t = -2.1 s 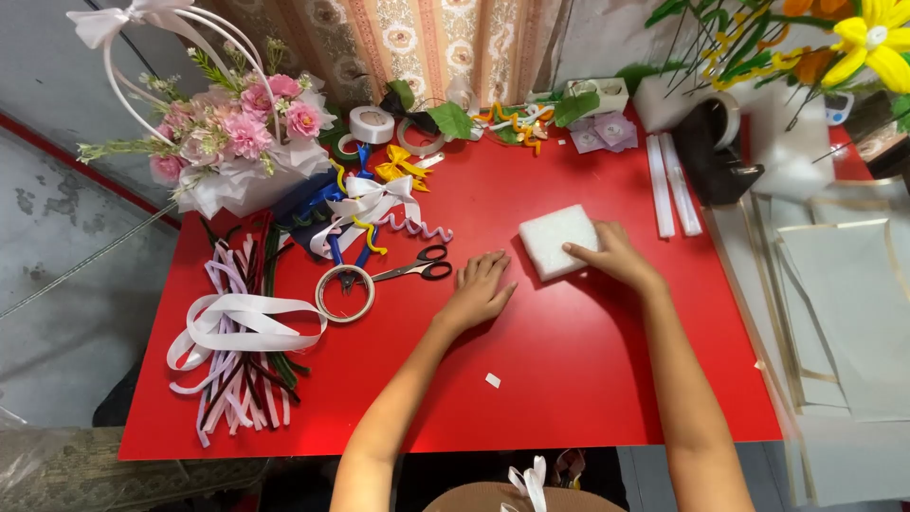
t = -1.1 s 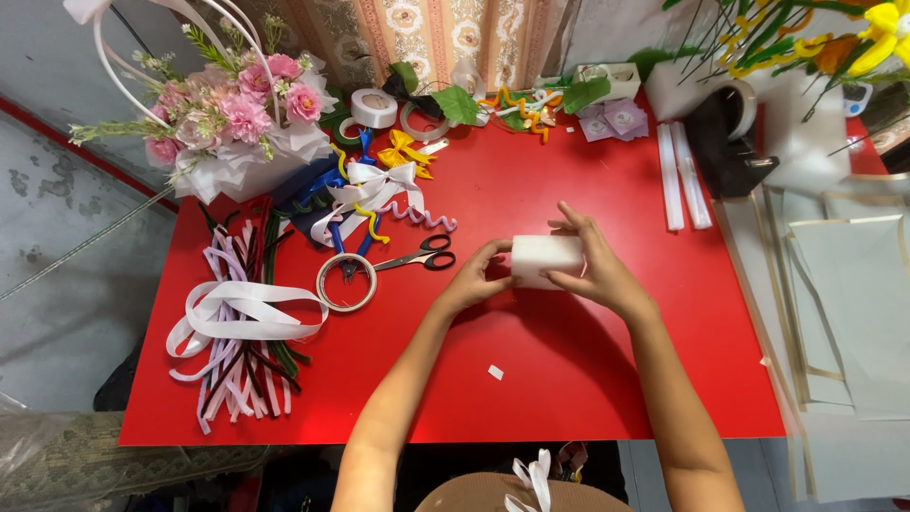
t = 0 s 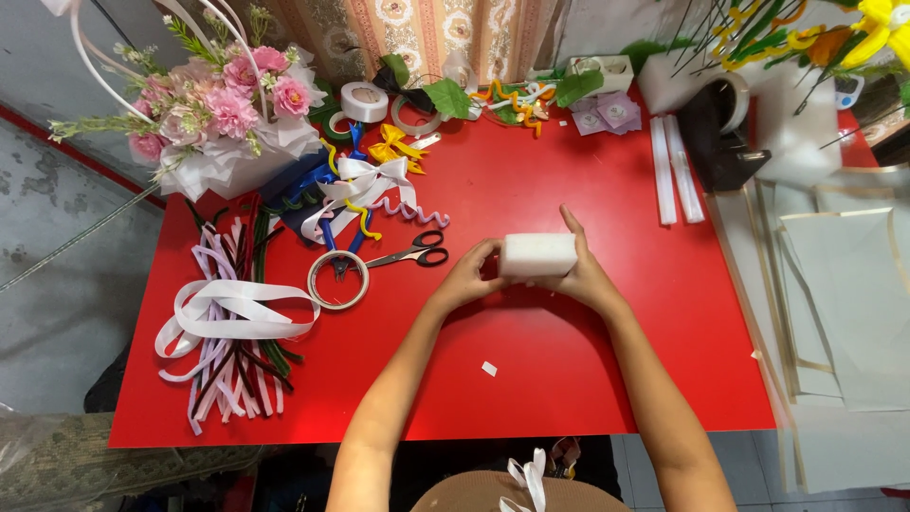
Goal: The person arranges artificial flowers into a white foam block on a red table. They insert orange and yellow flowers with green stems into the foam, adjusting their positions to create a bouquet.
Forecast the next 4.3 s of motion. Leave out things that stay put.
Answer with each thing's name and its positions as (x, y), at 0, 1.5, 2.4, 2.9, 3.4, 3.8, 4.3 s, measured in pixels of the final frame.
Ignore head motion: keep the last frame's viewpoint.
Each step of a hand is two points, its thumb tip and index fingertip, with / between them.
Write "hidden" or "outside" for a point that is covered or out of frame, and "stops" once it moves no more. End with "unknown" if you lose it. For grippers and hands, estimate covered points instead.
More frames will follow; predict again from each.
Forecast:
left hand: (513, 284)/(512, 249) (465, 236)/(485, 222) (605, 147)/(619, 124) (652, 124)/(680, 103) (641, 129)/(671, 103) (646, 127)/(673, 103) (648, 122)/(674, 99)
right hand: (528, 290)/(562, 213) (635, 250)/(687, 170) (734, 107)/(726, 98) (696, 85)/(709, 64) (712, 58)/(705, 56) (729, 43)/(722, 47) (733, 43)/(723, 49)

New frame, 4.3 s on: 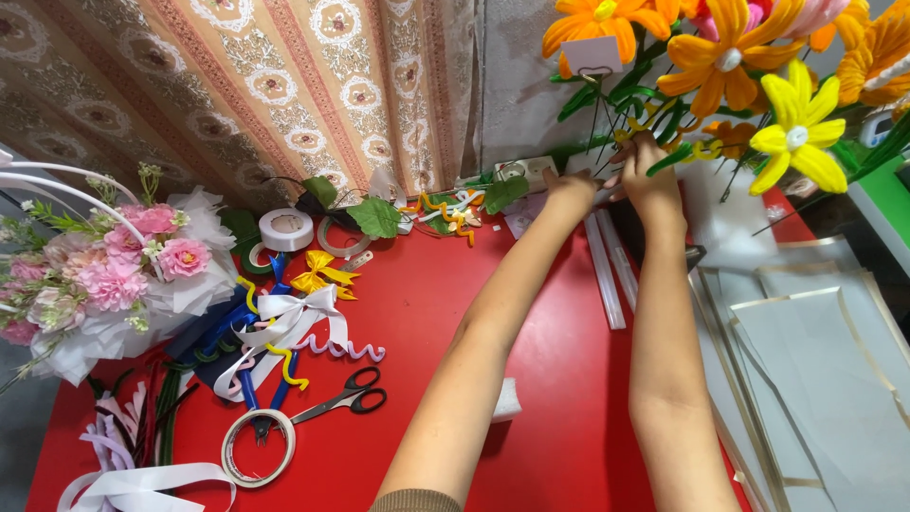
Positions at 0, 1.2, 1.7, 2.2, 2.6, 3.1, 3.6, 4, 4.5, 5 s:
white foam block: (506, 400) (506, 400) (506, 400) (506, 400) (506, 400) (506, 400) (506, 400) (506, 400) (506, 400) (476, 400)
orange flower with white center: (728, 61) (775, 26) (664, 53) (447, 228) (353, 386) (262, 309) (444, 231) (707, 236) (683, 278) (591, 283)
yellow spiral pipe cleaner: (636, 124) (622, 150) (590, 221) (504, 333) (504, 412) (500, 457) outside outside (315, 468) (310, 472)
left hand: (577, 208)/(599, 182) (551, 219)/(589, 186) (580, 177)/(600, 181) (456, 276)/(466, 276) (441, 364)/(455, 322) (404, 358)/(408, 311) outside/(441, 461) outside (382, 437)/(383, 415) (444, 429)/(444, 402)
right hand: (633, 146)/(626, 149) (617, 160)/(602, 170) (588, 223)/(588, 229) (507, 342)/(496, 319) (475, 395)/(460, 379) (457, 338)/(463, 333) (477, 301)/(477, 296) (544, 344)/(542, 333) (507, 368)/(509, 360) (473, 380)/(477, 371)

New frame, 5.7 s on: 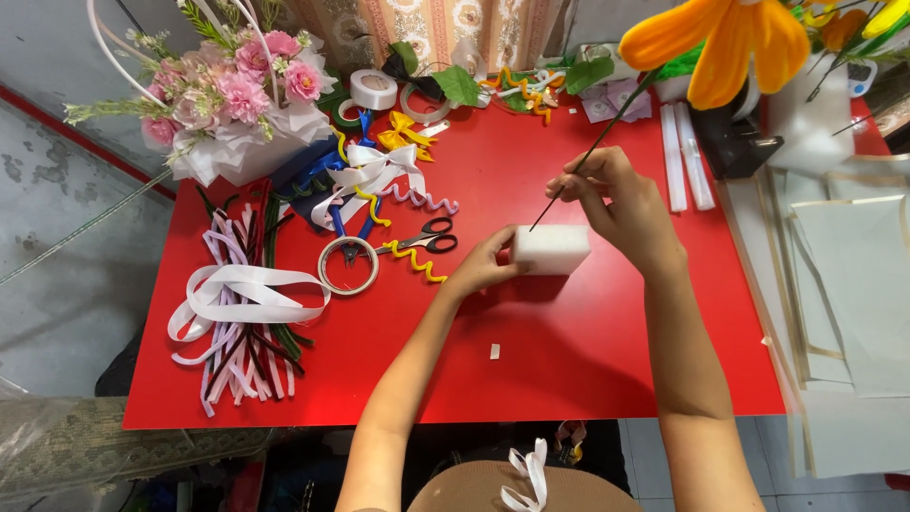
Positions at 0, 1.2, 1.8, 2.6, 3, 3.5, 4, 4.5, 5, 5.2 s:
orange flower with white center: (732, 21) (631, 22) (610, 24) (578, 25) (577, 25) (531, 31) (585, 72) (587, 99) (582, 105) (544, 109)
right hand: (565, 176)/(570, 169) (544, 178)/(551, 172) (539, 181)/(546, 174) (534, 183)/(541, 178) (533, 185)/(539, 180) (527, 197)/(535, 193) (529, 205)/(536, 202) (530, 212)/(539, 210) (529, 217)/(537, 216) (527, 220)/(536, 220)

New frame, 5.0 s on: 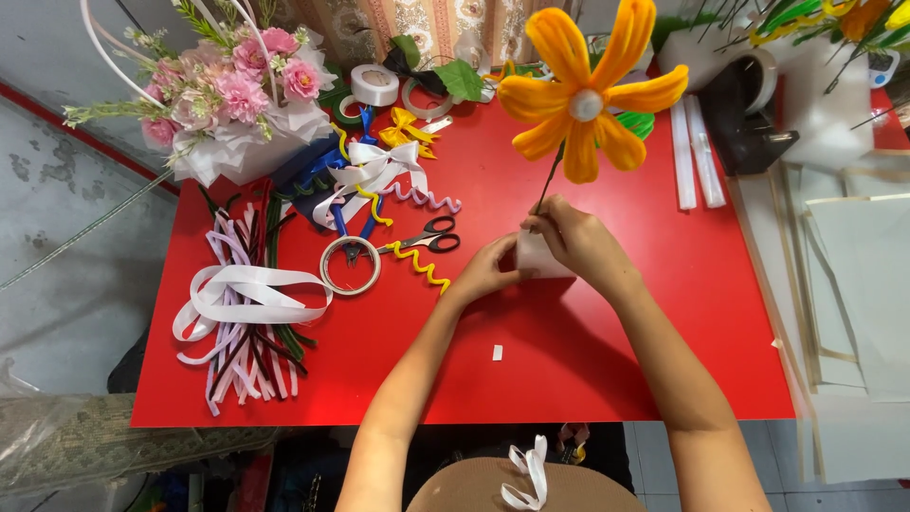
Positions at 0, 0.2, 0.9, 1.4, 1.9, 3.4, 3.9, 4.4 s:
white foam block: (542, 256) (541, 257) (541, 256) (544, 257) (547, 256) (569, 294) (580, 287) (580, 287)
orange flower with white center: (584, 107) (545, 111) (565, 148) (566, 120) (564, 137) (527, 128) (535, 135) (535, 135)
left hand: (534, 274)/(533, 235) (537, 276)/(534, 241) (539, 275)/(533, 239) (537, 274)/(537, 236) (532, 276)/(538, 234) (512, 240)/(524, 228) (531, 192)/(547, 176) (653, 24)/(667, 20)
right hand: (530, 221)/(539, 219) (529, 223)/(538, 223) (531, 231)/(534, 227) (534, 231)/(540, 225) (547, 236)/(555, 232) (559, 278)/(552, 257) (588, 233)/(583, 217) (661, 75)/(681, 49)

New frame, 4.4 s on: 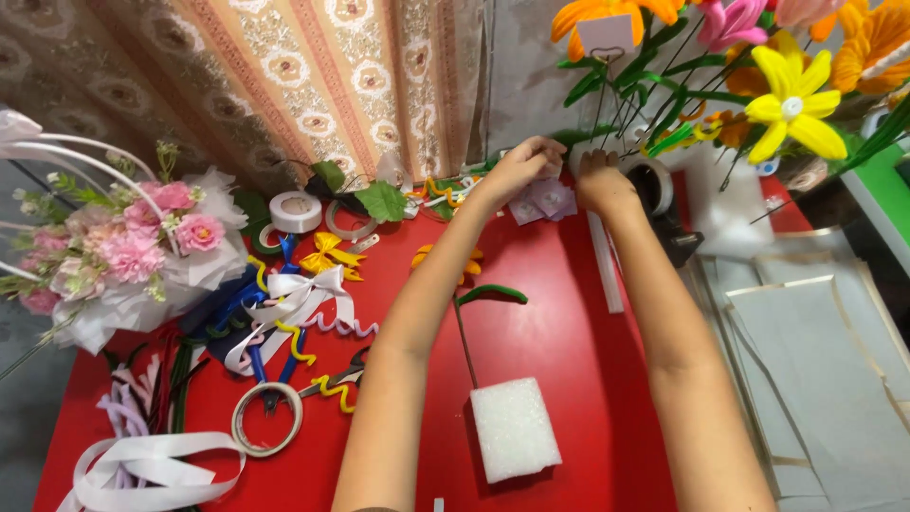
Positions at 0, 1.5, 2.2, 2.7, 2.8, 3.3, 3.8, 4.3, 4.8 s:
orange flower with yellow center: (609, 10) (582, 10) (545, 62) (534, 49) (518, 56) (531, 43) (589, 60) (545, 107) (602, 169)
left hand: (551, 152)/(564, 147) (588, 99)/(580, 103) (537, 86)/(539, 89) (474, 162)/(481, 159) (458, 166)/(465, 164) (450, 157)/(456, 158) (477, 171)/(481, 170) (456, 235)/(460, 239) (493, 351)/(508, 325)
right hand: (574, 182)/(587, 159) (583, 182)/(577, 156) (577, 190)/(579, 149) (580, 200)/(585, 153) (582, 203)/(587, 153) (589, 202)/(595, 155) (592, 197)/(596, 152) (513, 236)/(514, 216) (566, 309)/(553, 315)

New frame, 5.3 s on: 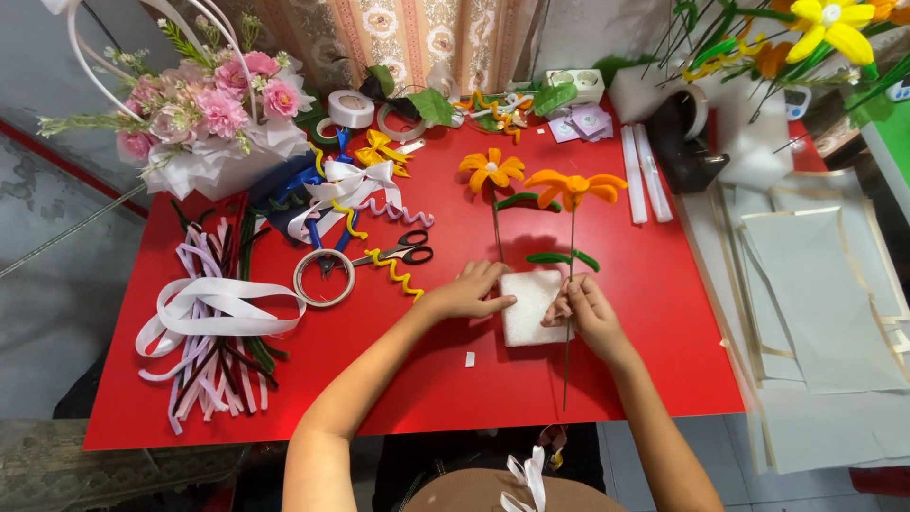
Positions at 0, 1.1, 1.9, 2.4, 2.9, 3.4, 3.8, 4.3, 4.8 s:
white foam block: (535, 307) (513, 281) stops
orange flower with white center: (491, 169) (484, 124) (525, 142) (528, 190) (524, 194) (521, 199) (521, 197) (519, 196) (508, 203)
orange flower with yellow center: (576, 188) (774, 202) (819, 89) (786, 95) (760, 93) (708, 101) (670, 107) (657, 117) (628, 118)
left hand: (514, 303)/(508, 274) (504, 292)/(487, 250) (498, 294)/(493, 245) (496, 304)/(497, 267) (496, 305)/(496, 271) stops
right hand: (573, 283)/(562, 288) (615, 267)/(609, 260) (623, 205)/(622, 198) (596, 212)/(598, 201) (586, 214)/(591, 204) (566, 215)/(565, 207) (557, 219)/(571, 216) (546, 230)/(552, 219) (549, 235)/(552, 227)

